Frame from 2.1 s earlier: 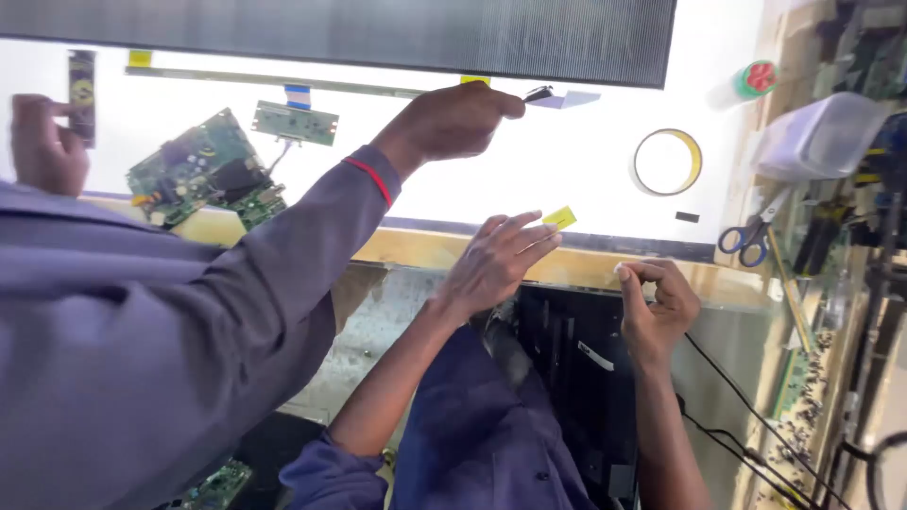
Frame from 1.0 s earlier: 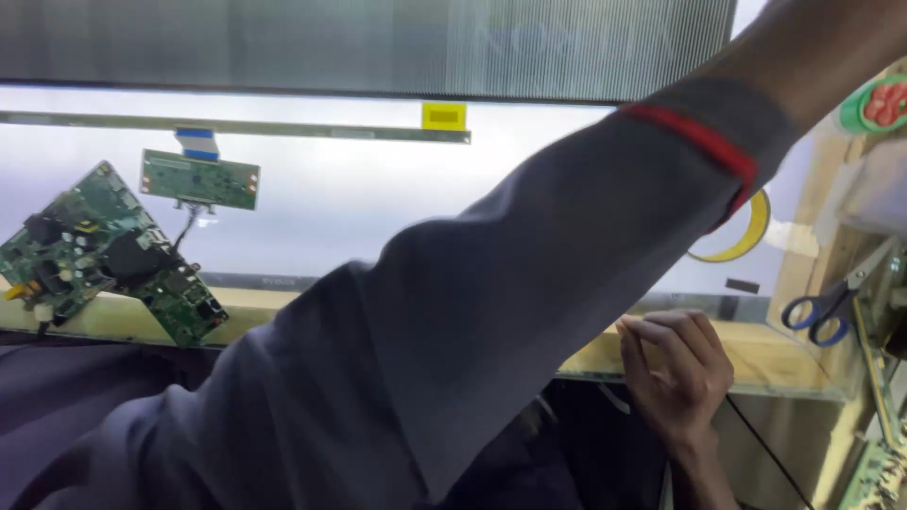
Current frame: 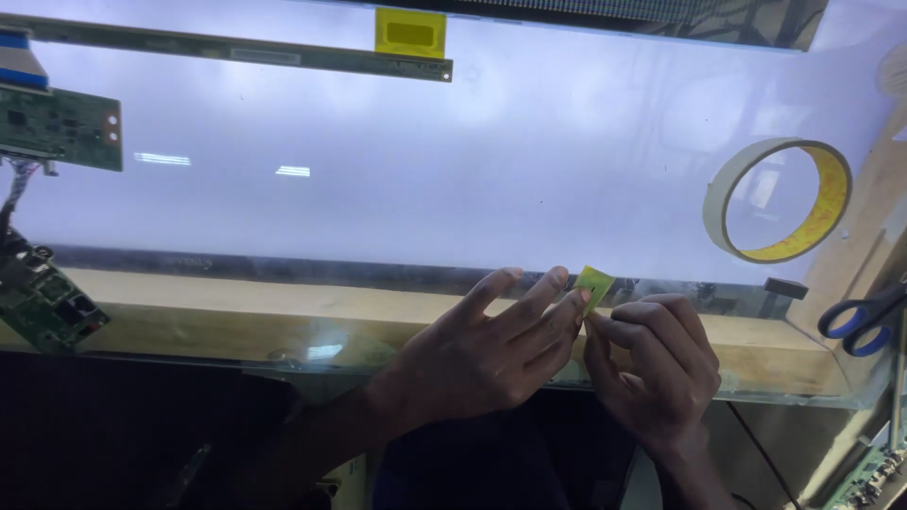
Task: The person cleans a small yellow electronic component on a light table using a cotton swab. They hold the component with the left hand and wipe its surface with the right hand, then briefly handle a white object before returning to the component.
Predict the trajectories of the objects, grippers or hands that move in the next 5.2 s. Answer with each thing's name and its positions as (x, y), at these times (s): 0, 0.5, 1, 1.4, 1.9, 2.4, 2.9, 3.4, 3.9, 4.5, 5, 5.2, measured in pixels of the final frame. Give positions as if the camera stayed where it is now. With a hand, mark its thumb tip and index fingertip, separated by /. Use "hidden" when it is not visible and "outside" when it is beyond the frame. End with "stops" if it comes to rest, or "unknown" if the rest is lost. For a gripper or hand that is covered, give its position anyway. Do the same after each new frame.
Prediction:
small yellow flex component: (594, 286) (581, 270) (578, 260) (575, 253) (573, 250) (575, 250) (577, 249) (578, 250) (577, 249) (581, 251) (593, 262) (591, 262)
tiny cotton swab: (588, 316) (594, 310) (595, 308) (584, 286) (594, 288) (598, 288) (592, 285) (593, 289) (584, 288) (587, 289) (601, 286) (606, 284)
left hand: (565, 333)/(575, 315) (555, 320)/(570, 289) (554, 312)/(568, 280) (550, 312)/(570, 272) (550, 309)/(568, 267) (550, 309)/(568, 269) (551, 307)/(573, 269) (553, 304)/(568, 269) (554, 304)/(569, 272) (558, 307)/(573, 272) (568, 307)/(581, 293) (564, 305)/(580, 294)
right hand: (591, 309)/(597, 329) (593, 304)/(599, 325) (597, 305)/(603, 321) (586, 282)/(592, 299) (598, 283)/(602, 304) (601, 280)/(603, 303) (595, 280)/(598, 300) (598, 285)/(601, 304) (586, 286)/(594, 301) (593, 285)/(596, 303) (604, 277)/(611, 301) (609, 277)/(613, 299)

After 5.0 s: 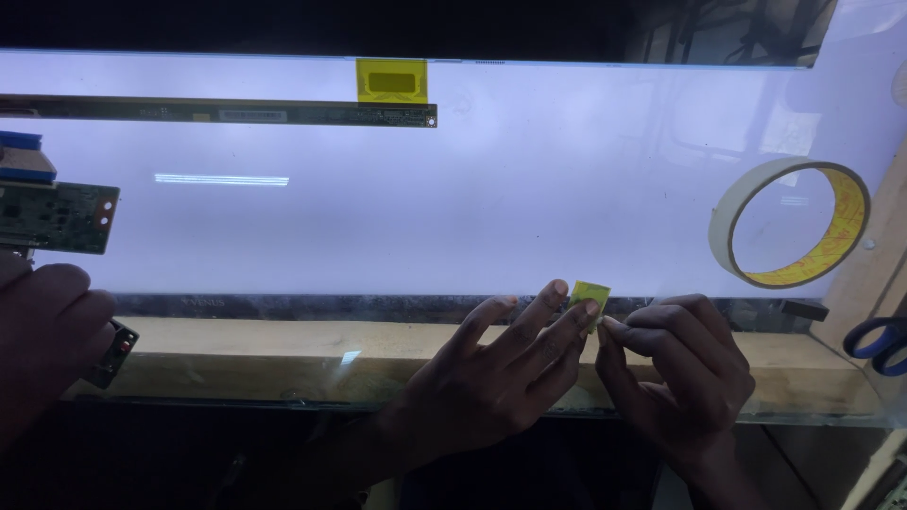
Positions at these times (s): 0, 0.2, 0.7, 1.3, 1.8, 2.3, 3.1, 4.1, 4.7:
tiny cotton swab: (601, 322) (607, 320) (603, 318) (624, 317) (615, 315) (613, 311) (625, 309) (625, 307) (631, 302)
right hand: (604, 313)/(612, 338) (610, 312)/(614, 336) (603, 314)/(609, 338) (628, 306)/(631, 333) (619, 306)/(622, 335) (616, 303)/(619, 332) (632, 299)/(632, 328) stops

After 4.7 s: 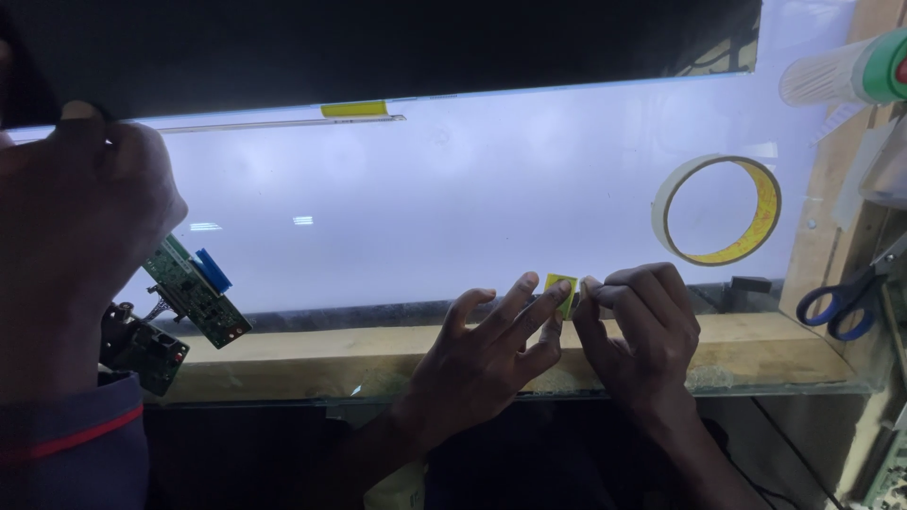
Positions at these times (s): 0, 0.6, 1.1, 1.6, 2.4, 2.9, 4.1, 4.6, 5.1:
small yellow flex component: (561, 293) (565, 302) (578, 308) (575, 339) (612, 413) (626, 444) (565, 329) (544, 306) (525, 301)
tiny cotton swab: (584, 283) (586, 293) (605, 301) (622, 383) (708, 469) (703, 469) (629, 365) (560, 330) (565, 326)
left hand: (531, 330)/(554, 323) (524, 347)/(569, 337) (536, 351)/(574, 345) (529, 385)/(573, 373) (563, 430)/(603, 441) (554, 454)/(608, 469) (521, 362)/(571, 357) (517, 331)/(538, 326) (504, 335)/(519, 317)
right hand: (585, 276)/(591, 301) (596, 289)/(592, 308) (616, 301)/(613, 317) (614, 381)/(622, 396) (703, 462)/(713, 480) (695, 461)/(707, 482) (625, 358)/(631, 369) (561, 323)/(573, 342) (572, 316)/(576, 342)

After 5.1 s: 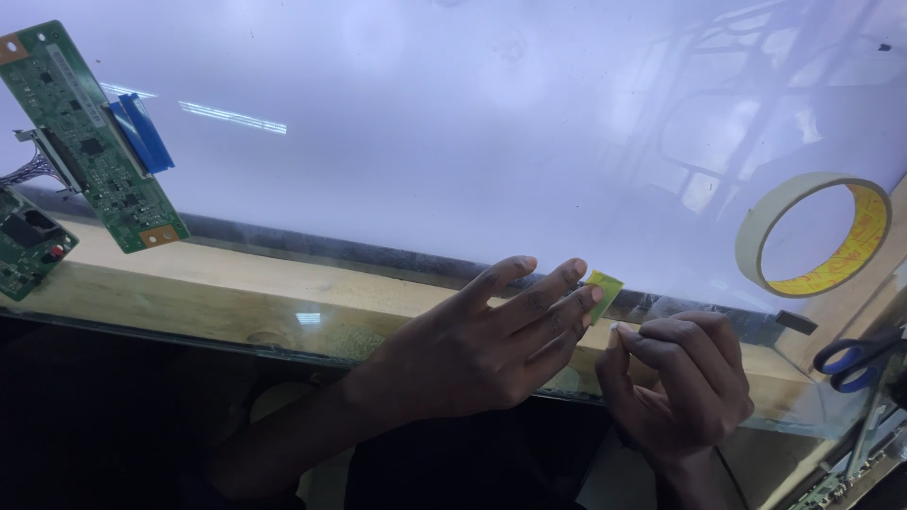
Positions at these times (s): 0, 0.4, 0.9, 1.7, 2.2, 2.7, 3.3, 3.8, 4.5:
tiny cotton swab: (615, 327) (603, 321) (609, 315) (628, 310) (635, 305) (636, 307) (634, 294) (642, 289) (645, 282)
left hand: (570, 329)/(584, 309) (577, 332)/(593, 305) (583, 330)/(604, 302) (594, 329)/(607, 311) (593, 329)/(610, 314) (593, 329)/(610, 316) (591, 329)/(612, 313) (596, 326)/(621, 311) (597, 326)/(620, 312)
right hand: (627, 318)/(624, 348) (614, 318)/(608, 336) (615, 316)/(615, 332) (635, 305)/(633, 330) (647, 298)/(643, 323) (644, 300)/(641, 324) (639, 288)/(636, 316) (646, 282)/(646, 304) (652, 279)/(649, 301)

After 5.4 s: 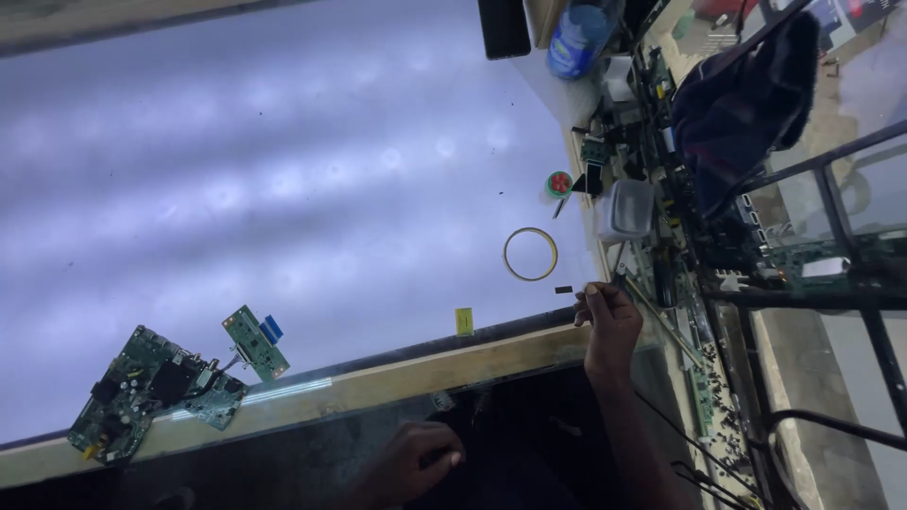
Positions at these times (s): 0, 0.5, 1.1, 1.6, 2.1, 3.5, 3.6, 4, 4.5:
white cotton wad: hidden hidden hidden outside outside outside outside outside (512, 434)
white cotton scrap: hidden hidden hidden hidden hidden hidden hidden outside (465, 324)
right hand: (589, 287)/(585, 288) (580, 379)/(577, 349) (525, 458)/(512, 440) outside outside outside outside outside (522, 431)/(509, 419)

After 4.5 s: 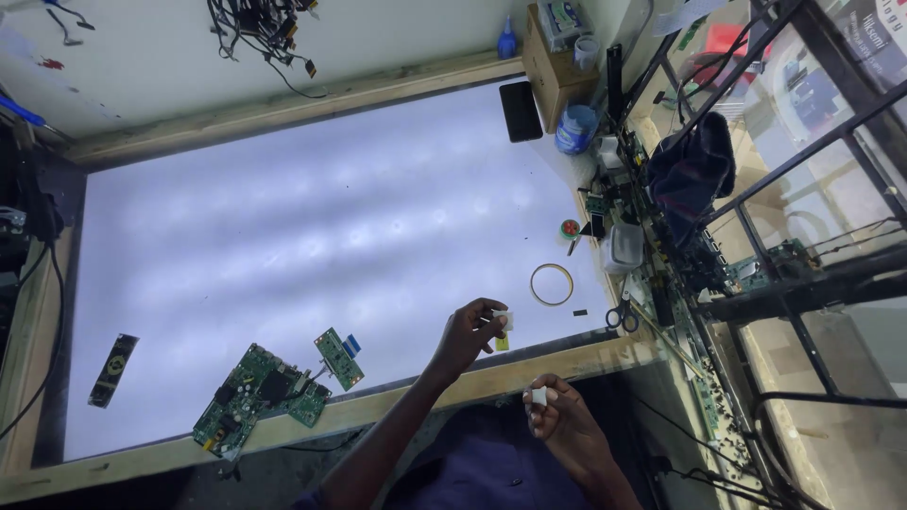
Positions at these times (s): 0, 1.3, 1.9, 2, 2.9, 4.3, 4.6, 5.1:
white cotton wad: (539, 395) (487, 311) (382, 456) (367, 468) outside outside outside outside
left hand: (504, 316)/(506, 312) (488, 320)/(482, 299) (366, 466)/(365, 456) (355, 480)/(348, 475) outside outside outside outside
right hand: (546, 391)/(537, 386) (501, 314)/(497, 305) (396, 448)/(392, 438) (380, 458)/(375, 447) outside outside outside outside

